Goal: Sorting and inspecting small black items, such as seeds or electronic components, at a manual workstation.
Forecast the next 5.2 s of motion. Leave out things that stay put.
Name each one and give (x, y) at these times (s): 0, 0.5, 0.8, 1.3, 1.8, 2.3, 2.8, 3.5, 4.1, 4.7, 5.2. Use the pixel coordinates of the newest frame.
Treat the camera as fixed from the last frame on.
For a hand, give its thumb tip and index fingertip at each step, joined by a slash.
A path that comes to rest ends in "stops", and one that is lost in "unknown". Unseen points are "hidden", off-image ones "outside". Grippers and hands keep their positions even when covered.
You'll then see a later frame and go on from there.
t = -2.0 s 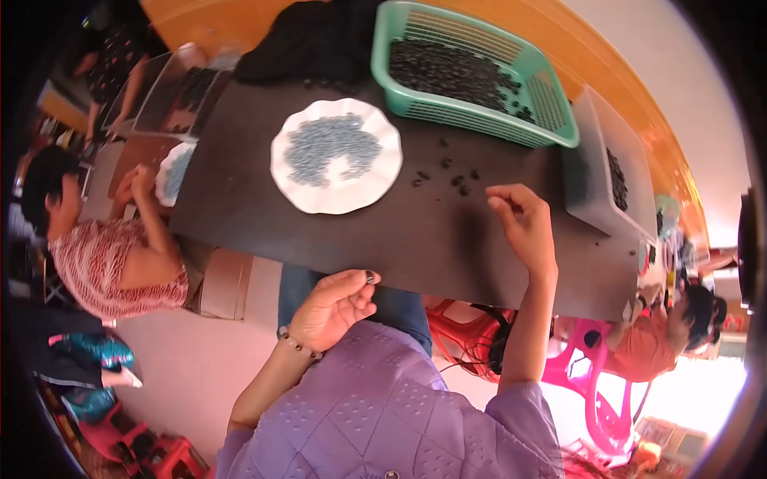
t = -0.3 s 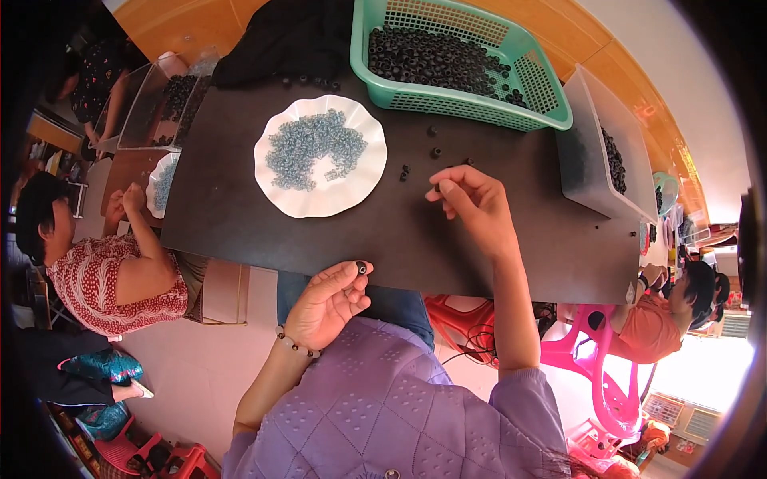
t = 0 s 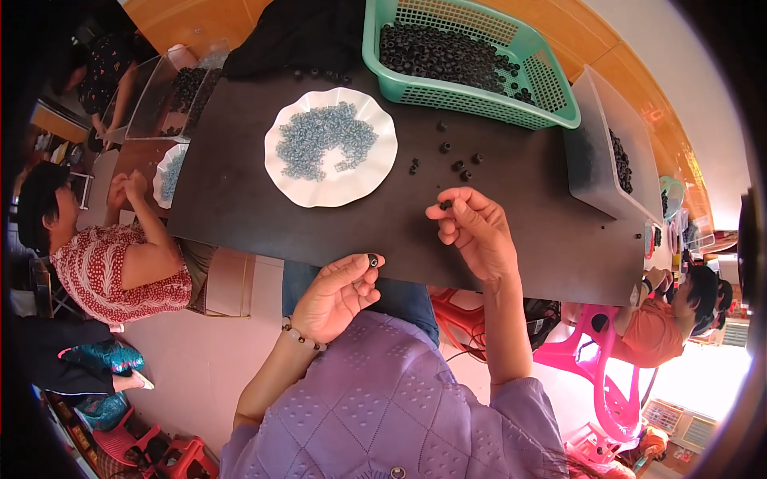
round black plastic cap: (446, 205) (442, 217) (441, 222) (435, 227) (415, 237) (369, 269) (371, 270) (367, 282) (368, 278) (375, 279) (418, 246)
small black plastic insert: (373, 260) (373, 262) (377, 264) (382, 259) (364, 264) (361, 272) (363, 271) (362, 281) (365, 276) hidden hidden
left hand: (360, 258)/(378, 259) (359, 259)/(378, 262) (364, 261)/(383, 262) (367, 257)/(388, 259) (346, 263)/(368, 267) (341, 274)/(354, 281) (344, 274)/(357, 278) (347, 282)/(361, 291) (347, 273)/(359, 285) (353, 276)/(375, 278) (259, 365)/(282, 364)
right hand: (461, 198)/(443, 196) (456, 212)/(440, 209) (454, 215)/(442, 210) (447, 220)/(435, 216) (424, 232)/(414, 230) (376, 270)/(368, 263) (376, 277)/(377, 266) (371, 291)/(374, 279) (372, 285)/(377, 274) (361, 297)/(344, 270) (428, 263)/(397, 236)

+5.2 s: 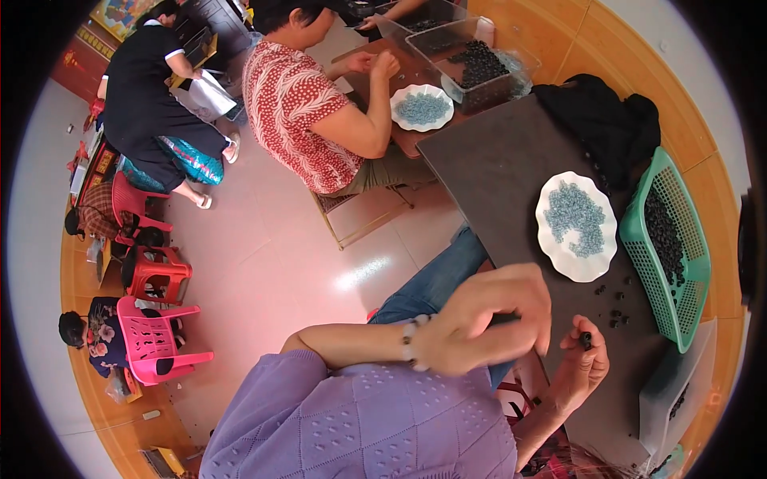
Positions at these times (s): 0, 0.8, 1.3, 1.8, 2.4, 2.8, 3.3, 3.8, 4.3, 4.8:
round black plastic cap: (585, 340) (574, 340) (571, 339) (568, 341) (597, 366) (591, 341) (556, 333) (558, 333) (566, 329) (565, 338)
left hand: (529, 331)/(534, 342) outside outside (628, 261)/(639, 251) (625, 277)/(629, 290) (560, 326)/(559, 345) (544, 315)/(546, 332) (545, 315)/(548, 330) (557, 315)/(556, 327) (557, 323)/(554, 338)
right hand: (592, 355)/(580, 323) (585, 355)/(569, 325) (582, 353)/(565, 325) (579, 352)/(560, 325) (606, 384)/(590, 350) (598, 356)/(587, 326) (564, 351)/(557, 320) (566, 347)/(562, 318) (573, 342)/(568, 313) (575, 348)/(556, 320)

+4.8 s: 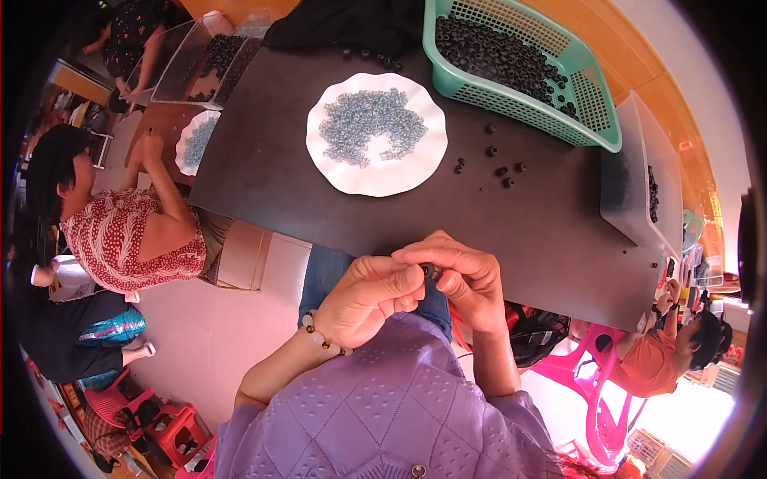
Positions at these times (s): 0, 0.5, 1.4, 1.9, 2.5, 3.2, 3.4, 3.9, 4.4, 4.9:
round black plastic cap: (429, 272) (432, 278) (426, 306) (429, 304) (427, 286) (426, 279) (426, 276) (425, 271) (521, 240) (504, 239)
left hand: (407, 264)/(419, 279) (413, 278)/(428, 281) (412, 304)/(424, 302) (415, 300)/(425, 298) (417, 288)/(426, 286) (399, 262)/(409, 280) (402, 267)/(412, 281) (402, 261)/(428, 265) (473, 76)/(470, 59) (464, 77)/(469, 81)
right hand: (442, 282)/(407, 259) (450, 288)/(415, 268) (431, 318)/(408, 293) (442, 318)/(412, 291) (428, 293)/(412, 277) (407, 277)/(395, 250) (408, 280)/(395, 250) (427, 286)/(409, 255) (536, 257)/(510, 218) (518, 252)/(494, 217)

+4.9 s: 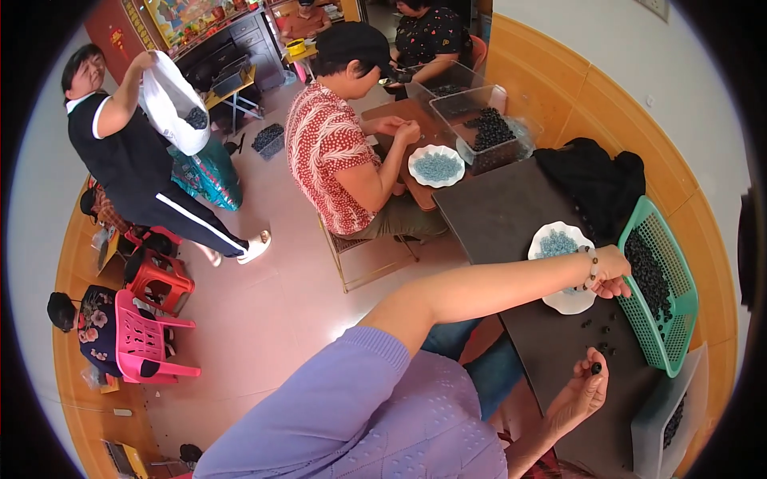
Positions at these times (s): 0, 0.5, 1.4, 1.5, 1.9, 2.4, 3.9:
green plastic basket: (656, 285) (656, 285) (644, 264) (652, 282) (648, 275) stops
left hand: (628, 273)/(627, 278) (378, 283)/(392, 286) (600, 208)/(585, 216) (604, 236)/(594, 238) (599, 221)/(595, 220) (604, 221)/(598, 220) (603, 207)/(607, 197)
right hand: (599, 377)/(597, 354) (593, 376)/(590, 351) (668, 330)/(672, 347) (670, 353)/(672, 367) (666, 345)/(667, 354) stops

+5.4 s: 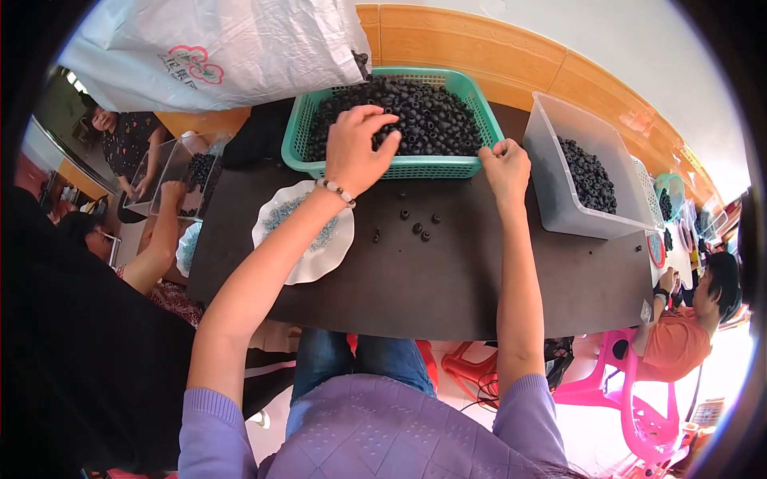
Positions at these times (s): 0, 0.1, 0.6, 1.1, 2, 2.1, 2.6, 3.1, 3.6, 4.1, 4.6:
round black plastic cap: hidden hidden hidden hidden hidden hidden (485, 177) (446, 217) (431, 251) (419, 267) (416, 265)
left hand: (393, 135)/(390, 120) (406, 143)/(403, 123) (356, 128)/(358, 117) (399, 134)/(403, 115) (357, 106)/(358, 100) (360, 104)/(361, 101) (411, 175)/(421, 170) (415, 237)/(426, 233) (413, 261)/(425, 264) (410, 276)/(418, 276) (408, 272)/(418, 275)
right hand: (487, 151)/(496, 157) (486, 151)/(494, 156) (486, 151)/(493, 157) (486, 150)/(494, 157) (489, 149)/(497, 156) (488, 146)/(496, 156) (496, 169)/(466, 161) (460, 207)/(433, 196) (445, 242)/(417, 226) (430, 259)/(402, 247) (423, 260)/(401, 245)

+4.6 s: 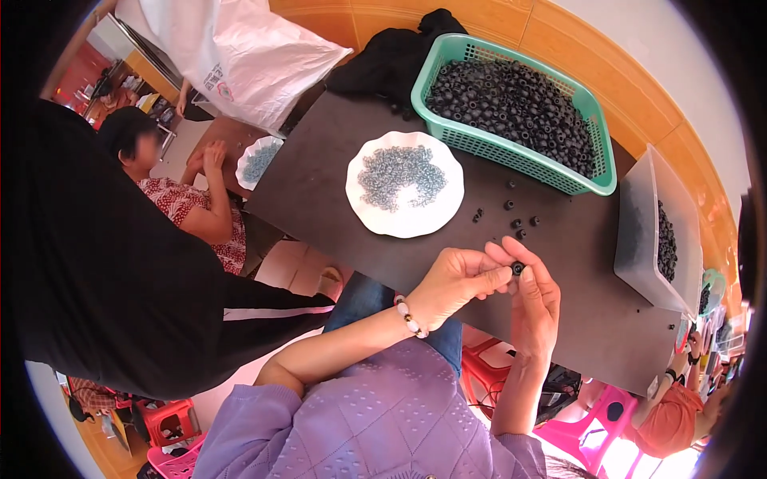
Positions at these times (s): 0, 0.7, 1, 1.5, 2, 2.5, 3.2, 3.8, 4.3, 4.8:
round black plastic cap: (516, 268) (469, 289) (500, 272) (540, 260) hidden hidden hidden hidden hidden hidden
tiny translucent blue ring: hidden hidden hidden hidden hidden hidden hidden hidden (406, 201) (392, 222)
left hand: (507, 272)/(511, 276) (453, 285)/(458, 298) (421, 279)/(429, 289) (341, 246)/(350, 246) (352, 241)/(361, 245) (358, 240)/(369, 239) (366, 230)/(373, 242) (372, 238)/(375, 246) (373, 237)/(378, 242) (368, 221)/(387, 227)
right hand: (530, 268)/(509, 243) (479, 287)/(470, 276) (513, 266)/(499, 263) (552, 258)/(539, 252) (690, 235)/(694, 230) (570, 190)/(568, 187) (518, 215)/(519, 213) (430, 195)/(424, 187) (417, 205)/(414, 198) (398, 227)/(400, 215)

